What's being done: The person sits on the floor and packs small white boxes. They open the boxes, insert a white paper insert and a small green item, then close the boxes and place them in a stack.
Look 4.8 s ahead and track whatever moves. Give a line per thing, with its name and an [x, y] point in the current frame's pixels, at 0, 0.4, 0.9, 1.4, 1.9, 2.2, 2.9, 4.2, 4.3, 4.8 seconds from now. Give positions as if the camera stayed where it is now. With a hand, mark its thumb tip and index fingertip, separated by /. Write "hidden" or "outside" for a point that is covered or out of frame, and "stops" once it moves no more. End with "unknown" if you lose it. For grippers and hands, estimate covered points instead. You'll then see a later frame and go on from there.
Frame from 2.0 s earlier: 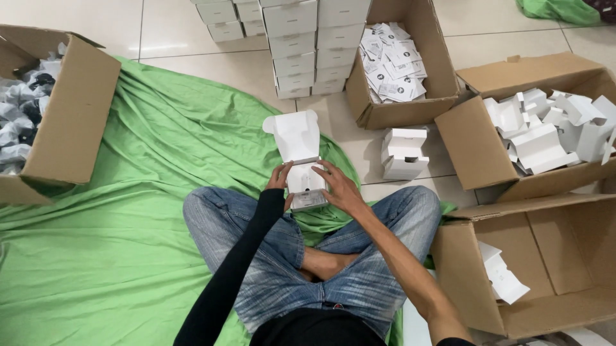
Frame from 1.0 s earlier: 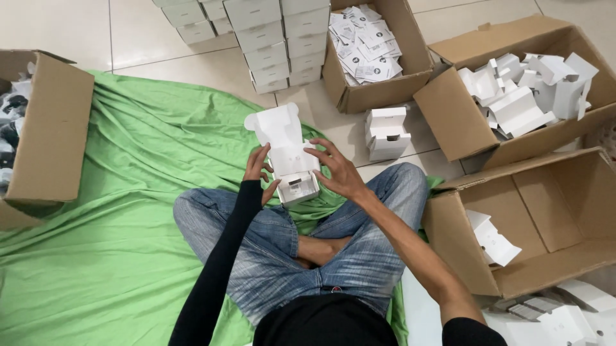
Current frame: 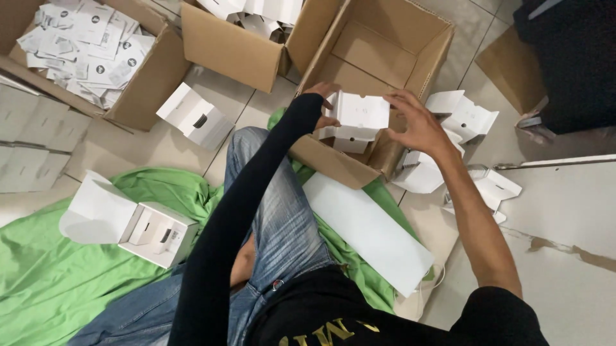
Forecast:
white cardboard insert with round hole: [359, 114] [352, 132] [358, 134] [347, 125] stops
folded white cardboard insert with slot: [156, 234] [156, 234] [156, 234] [156, 234] [147, 243] [133, 240] [163, 160] [171, 121] [168, 127] [168, 127]
left hand: [339, 125]/[341, 86] [333, 142]/[338, 106] [334, 141]/[340, 116] [197, 184]/[181, 163] [136, 278]/[118, 273] [122, 279]/[116, 275] [146, 203]/[127, 190] [161, 142]/[121, 138] [146, 169]/[107, 165] [168, 247]/[134, 233]
right hand: [389, 133]/[383, 98] [373, 145]/[367, 110] [373, 143]/[366, 113] [218, 156]/[200, 139] [144, 253]/[131, 252] [128, 252]/[120, 251] [162, 182]/[152, 157] [158, 128]/[139, 102] [141, 149]/[117, 125] [154, 251]/[146, 247]

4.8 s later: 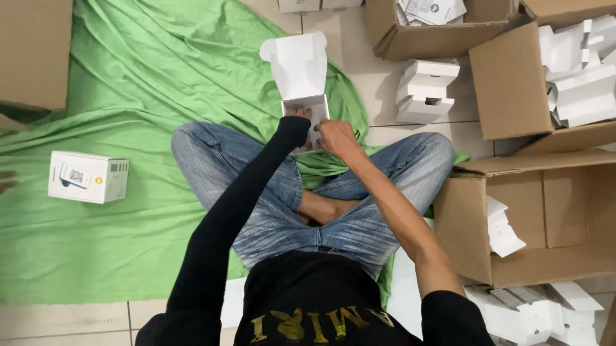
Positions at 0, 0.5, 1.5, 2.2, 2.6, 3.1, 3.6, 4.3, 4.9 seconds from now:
white product box with QR code picture: [308, 117] [308, 117] [308, 117] [310, 120] [309, 106] [307, 111] [309, 119] [309, 119] [316, 105]
white paper leaflet with QR code: [311, 133] [312, 135] [427, 26] hidden hidden hidden hidden hidden hidden
left hand: [312, 142]/[311, 109] [308, 145]/[310, 119] [401, 44]/[400, 16] [278, 83]/[281, 81] [284, 85]/[281, 64] [292, 103]/[285, 66] [296, 146]/[286, 127] [294, 147]/[285, 125] [301, 111]/[290, 92]
right hand: [319, 140]/[318, 131] [323, 141]/[320, 140] [443, 47]/[441, 30] [330, 69]/[327, 69] [331, 77]/[330, 57] [322, 103]/[318, 72] [328, 139]/[335, 118] [329, 146]/[334, 119] [336, 102]/[343, 88]

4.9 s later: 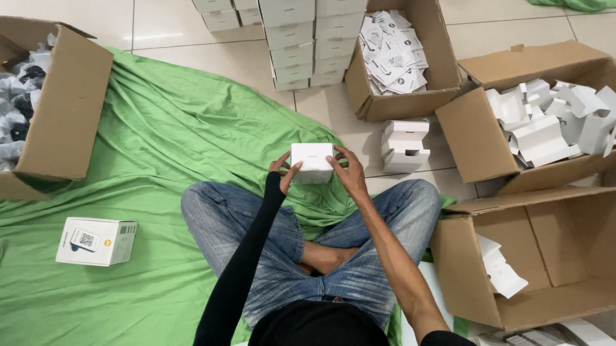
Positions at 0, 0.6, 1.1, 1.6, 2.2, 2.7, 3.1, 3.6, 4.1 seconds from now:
white product box with QR code picture: [312, 162] [311, 187] outside outside hidden hidden hidden hidden hidden
white product box with QR code picture: [95, 241] [95, 241] [95, 241] [95, 241] [95, 241] [97, 249] [100, 220] [155, 191] [272, 146]
left hand: [299, 167]/[290, 152] [296, 195]/[289, 194] outside outside [111, 228]/[83, 221] [109, 262]/[88, 267] [85, 238]/[67, 256] [117, 197]/[128, 196] [260, 168]/[239, 162]
right hand: [329, 158]/[334, 147] [338, 192]/[337, 183] outside outside [151, 194]/[133, 170] [129, 253]/[104, 233] [135, 205]/[123, 192] [148, 191]/[153, 172] [280, 150]/[284, 138]

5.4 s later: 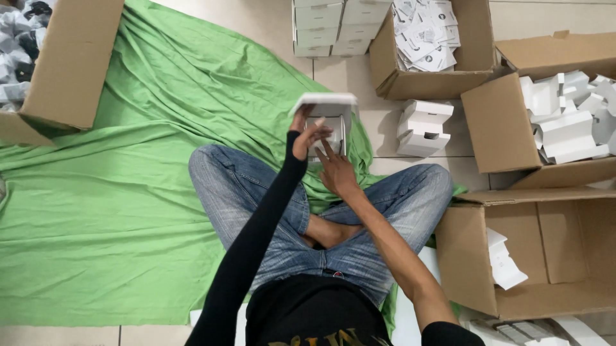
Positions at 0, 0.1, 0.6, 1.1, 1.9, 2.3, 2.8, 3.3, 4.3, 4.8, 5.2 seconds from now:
white product box with QR code picture: [324, 133] [325, 137] [324, 147] stops
white cardboard insert with round hole: [328, 133] [328, 133] [326, 136] [326, 145] [393, 169] [555, 277] [506, 285] [513, 282] [506, 267] stops
folded white cardboard insert with slot: hidden hidden hidden hidden hidden [353, 161] [353, 161] [353, 161] [321, 143] [329, 127] [377, 139]
left hand: [319, 122]/[313, 103] [316, 113]/[308, 87] [306, 147]/[313, 119] [307, 159]/[313, 132] [368, 175]/[383, 135] [540, 268]/[587, 247] [497, 276]/[539, 265] [523, 275]/[568, 264] [309, 160]/[311, 149] [315, 148]/[314, 133] [356, 159]/[352, 139]
right hand: [322, 174]/[319, 150] [320, 173]/[319, 148] [341, 145]/[337, 118] [343, 158]/[340, 130] [420, 193]/[441, 153] [587, 324]/outside [532, 319]/[560, 297] [532, 314]/[560, 284] [333, 157]/[328, 150] [345, 146]/[344, 136] [391, 165]/[392, 155]

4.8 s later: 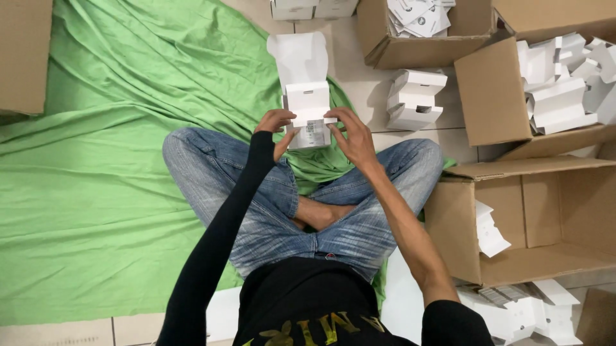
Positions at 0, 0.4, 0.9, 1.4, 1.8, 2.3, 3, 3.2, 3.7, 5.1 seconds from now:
folded white cardboard insert with slot: [309, 105] [365, 114] [441, 84] [430, 88] [433, 90] [419, 90] stops
white paper leaflet with QR code: [313, 134] [313, 134] [313, 134] [313, 134] [313, 134] [313, 134] [316, 131] [317, 131] [317, 126] outside
left hand: [295, 132]/[292, 115] [341, 140]/[335, 116] [420, 108]/[411, 90] [417, 102]/[400, 72] [427, 102]/[417, 66] [398, 113]/[394, 81] [314, 126]/[311, 106] [318, 141]/[313, 105] [317, 143]/[314, 104] [393, 39]/[385, 3]
right hand: [328, 129]/[326, 116] [379, 148]/[380, 137] [460, 111]/[466, 97] [458, 99]/[473, 82] [441, 102]/[463, 82] [435, 102]/[454, 80] [326, 136]/[320, 128] [329, 138]/[320, 126] [330, 139]/[323, 128] [440, 42]/[452, 19]

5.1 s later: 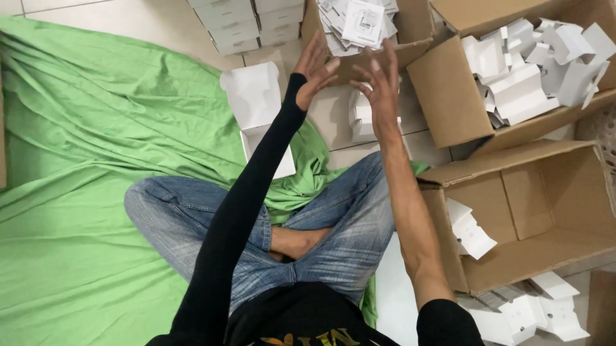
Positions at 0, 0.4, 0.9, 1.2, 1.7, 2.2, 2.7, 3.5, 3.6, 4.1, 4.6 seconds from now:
white product box with QR code picture: [265, 152] [265, 152] [270, 134] [274, 152] [268, 145] [267, 150] [265, 150] [245, 122] [247, 121] [265, 156] [193, 106]
left hand: [328, 68]/[316, 34] [224, 107]/[232, 103] [236, 131]/[232, 106] [257, 151]/[239, 123] [255, 164]/[244, 148] [258, 177]/[253, 168] [256, 177]/[247, 164] [218, 113]/[217, 106] [224, 118]/[218, 106] [256, 176]/[244, 157] [168, 122]/[179, 120]
right hand: [372, 67]/[383, 41] [292, 101]/[287, 92] [288, 111]/[286, 97] [284, 144]/[285, 121] [285, 152]/[292, 135] [289, 172]/[294, 157] [287, 177]/[293, 152] [260, 119]/[264, 93] [262, 126]/[260, 105] [292, 158]/[294, 153] [222, 107]/[222, 98]

